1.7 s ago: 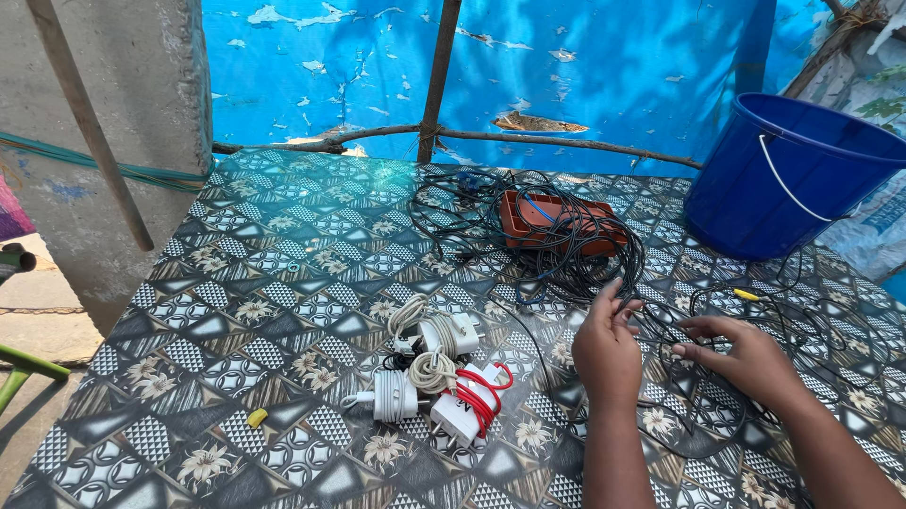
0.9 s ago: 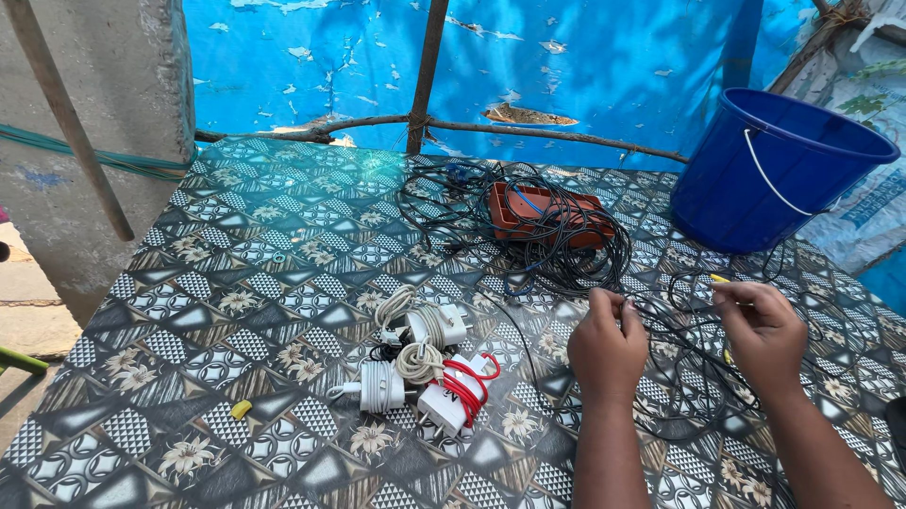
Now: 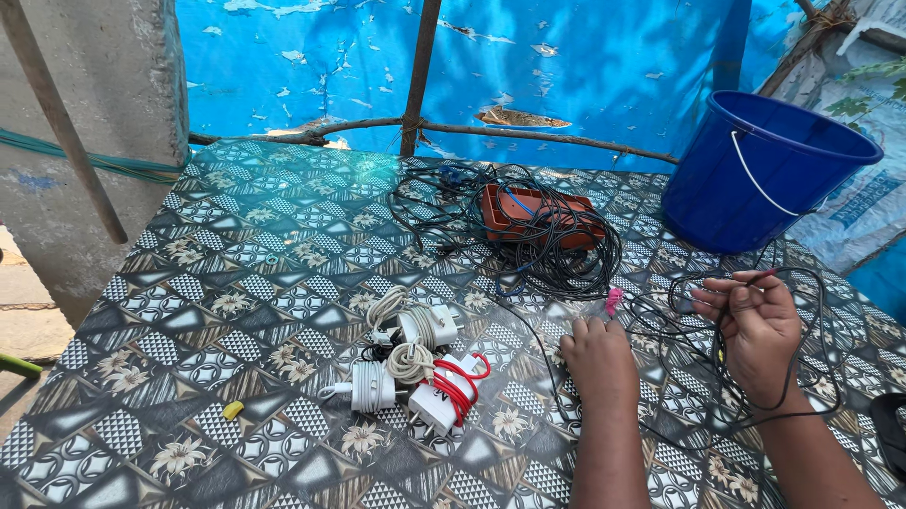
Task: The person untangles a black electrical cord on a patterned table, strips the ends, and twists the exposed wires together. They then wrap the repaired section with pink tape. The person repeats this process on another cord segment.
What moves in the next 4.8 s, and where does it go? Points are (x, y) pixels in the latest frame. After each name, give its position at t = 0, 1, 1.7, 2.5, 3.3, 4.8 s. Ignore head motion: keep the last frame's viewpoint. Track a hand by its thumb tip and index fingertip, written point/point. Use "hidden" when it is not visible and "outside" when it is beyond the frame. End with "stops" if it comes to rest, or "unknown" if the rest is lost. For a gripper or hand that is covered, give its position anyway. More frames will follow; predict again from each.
thin black cord with coloured plugs: (729, 339) (732, 337) (730, 318) (709, 312) (694, 318) (683, 321)
left hand: (612, 341)/(613, 336) (578, 315)/(560, 307) (708, 449)/(682, 399) (674, 359)/(660, 353) (624, 305)/(627, 296) (687, 394)/(651, 389)
right hand: (744, 286)/(738, 276) (788, 279)/(791, 271) (718, 304)/(775, 277) (718, 305)/(725, 278) (658, 347)/(665, 307) (708, 301)/(702, 281)

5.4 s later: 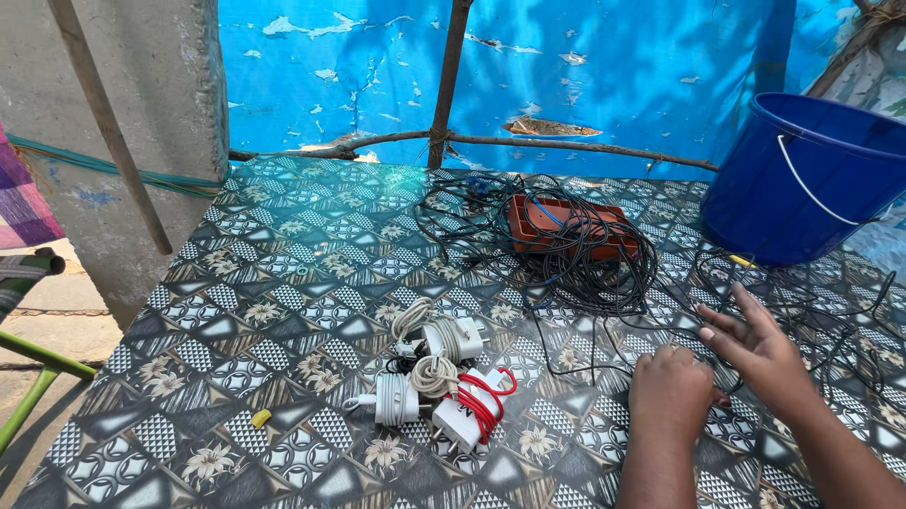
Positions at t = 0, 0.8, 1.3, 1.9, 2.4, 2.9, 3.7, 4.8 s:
thin black cord with coloured plugs: (715, 325) (727, 324) (723, 326) (718, 334) (719, 332) (721, 326) (720, 333) (751, 344)
left hand: (724, 402)/(699, 389) (591, 339)/(544, 309) (575, 312)/(557, 299) (585, 307)/(573, 286) (586, 305)/(567, 287) (658, 324)/(661, 323) (652, 309)/(644, 320) (650, 313)/(650, 308)
right hand: (712, 333)/(738, 284) (716, 338)/(718, 317) (659, 427)/(635, 377) (678, 406)/(640, 383) (707, 382)/(701, 384) (708, 343)/(695, 313) (715, 320)/(701, 312) (664, 365)/(648, 352)

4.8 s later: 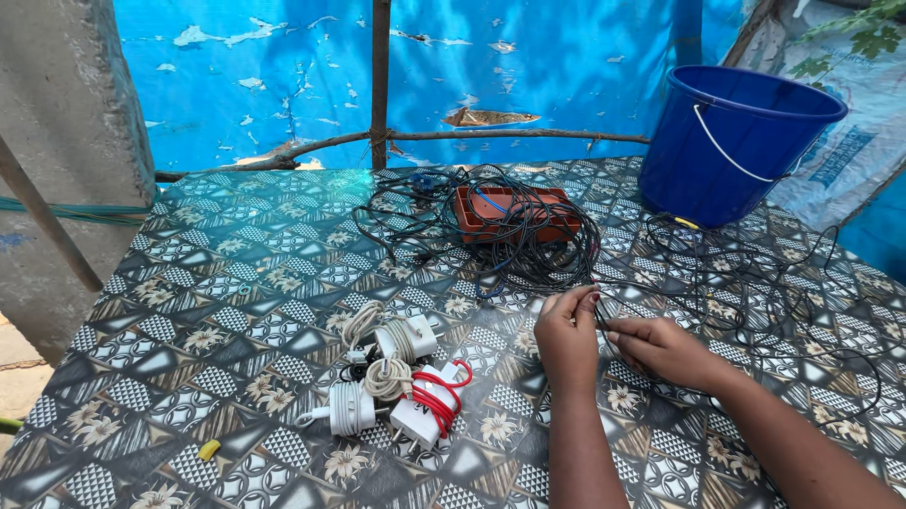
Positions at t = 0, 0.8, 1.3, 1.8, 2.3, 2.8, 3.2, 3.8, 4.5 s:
thin black cord with coloured plugs: (687, 308) (682, 302) (676, 301) (653, 305) (661, 306) (649, 307) (648, 296) (665, 291) (657, 296)
left hand: (592, 292)/(592, 288) (557, 301)/(560, 296) (543, 306)/(548, 296) (533, 303)/(536, 294) (523, 304)/(526, 295) (525, 303)/(529, 300) (516, 303)/(502, 285) (620, 316)/(620, 292) (573, 329)/(578, 330)
right hand: (614, 340)/(599, 329) (609, 358)/(584, 317) (616, 358)/(591, 332) (610, 351)/(611, 342) (611, 350)/(606, 346) (616, 365)/(613, 361) (614, 328)/(607, 323) (632, 331)/(624, 318) (630, 326)/(628, 329)

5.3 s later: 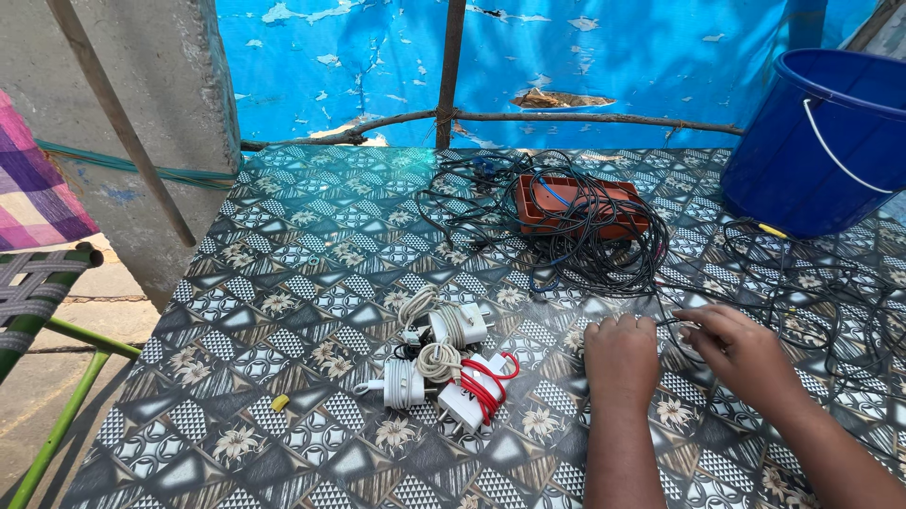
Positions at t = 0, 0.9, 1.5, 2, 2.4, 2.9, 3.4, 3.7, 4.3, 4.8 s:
left hand: (637, 340)/(643, 337) (644, 342)/(649, 336) (660, 330)/(665, 330) (663, 329)/(665, 330) (668, 312)/(679, 323) (618, 295)/(653, 318) (629, 299)/(653, 290) (627, 296)/(645, 284) (616, 295)/(640, 281) (598, 297)/(637, 296)
right hand: (684, 337)/(676, 314) (679, 336)/(676, 309) (697, 322)/(687, 307) (702, 318)/(695, 302) (686, 337)/(683, 289) (687, 332)/(683, 305) (670, 357)/(666, 317) (664, 356)/(660, 322) (662, 357)/(655, 323) (656, 365)/(650, 339)

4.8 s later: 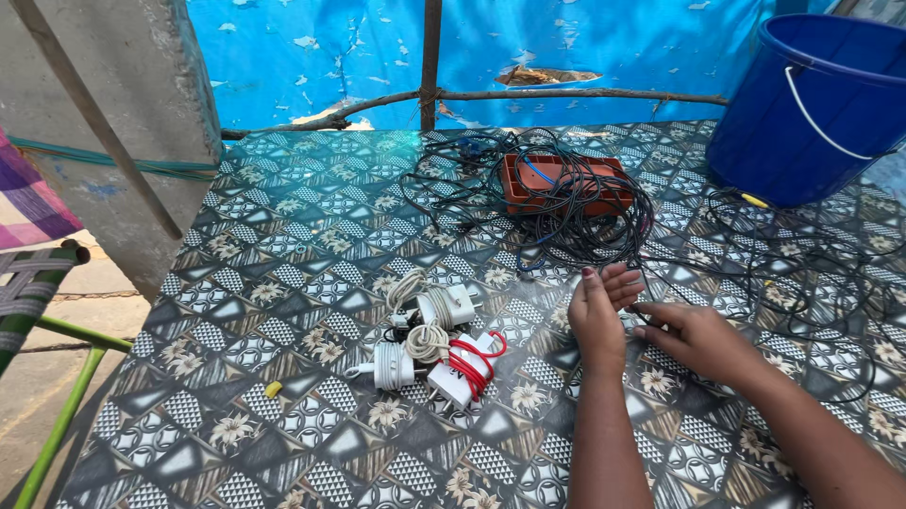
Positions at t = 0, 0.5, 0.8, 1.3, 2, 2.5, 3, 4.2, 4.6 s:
left hand: (583, 272)/(621, 269) (624, 271)/(619, 255) (638, 277)/(621, 258) (633, 280)/(625, 281) (642, 279)/(631, 281) (635, 288)/(629, 281) (626, 297)/(628, 292) (662, 302)/(660, 303) (640, 283)/(658, 299)
right hand: (641, 335)/(636, 310) (643, 337)/(637, 317) (643, 346)/(643, 332) (652, 336)/(641, 321) (647, 326)/(652, 339) (655, 330)/(648, 329) (667, 315)/(658, 309) (695, 279)/(684, 279) (680, 301)/(658, 270)

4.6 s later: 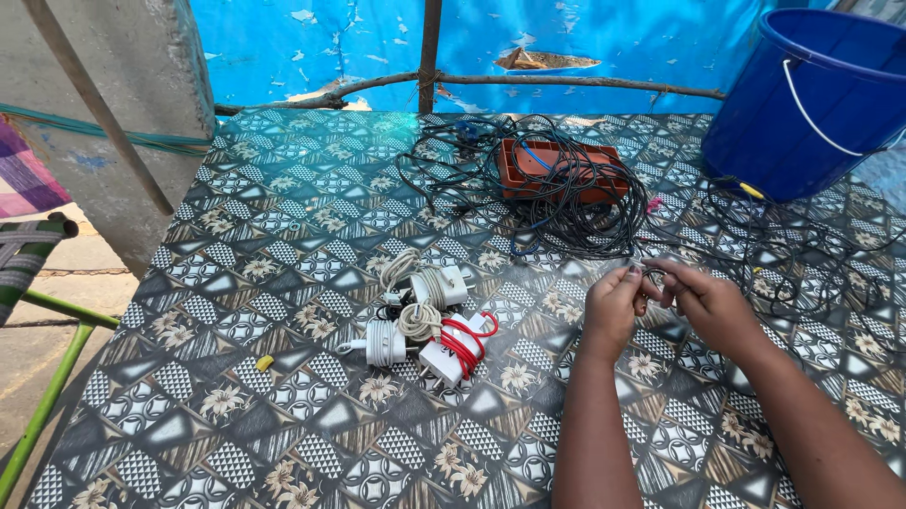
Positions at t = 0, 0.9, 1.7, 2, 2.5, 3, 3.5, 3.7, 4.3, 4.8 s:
left hand: (634, 270)/(651, 286) (588, 253)/(588, 240) (648, 293)/(644, 277) (647, 295)/(639, 291) (641, 292)/(636, 290) (629, 285)/(624, 288) (613, 269)/(603, 281) (615, 273)/(610, 288) (590, 268)/(590, 286) (605, 279)/(614, 294)
right hand: (672, 288)/(653, 258) (650, 342)/(613, 296) (661, 301)/(660, 295) (663, 296)/(659, 287) (660, 292)/(663, 285) (668, 292)/(673, 272) (642, 330)/(639, 269) (640, 321)/(648, 265) (679, 281)/(677, 270) (675, 280)/(679, 242)

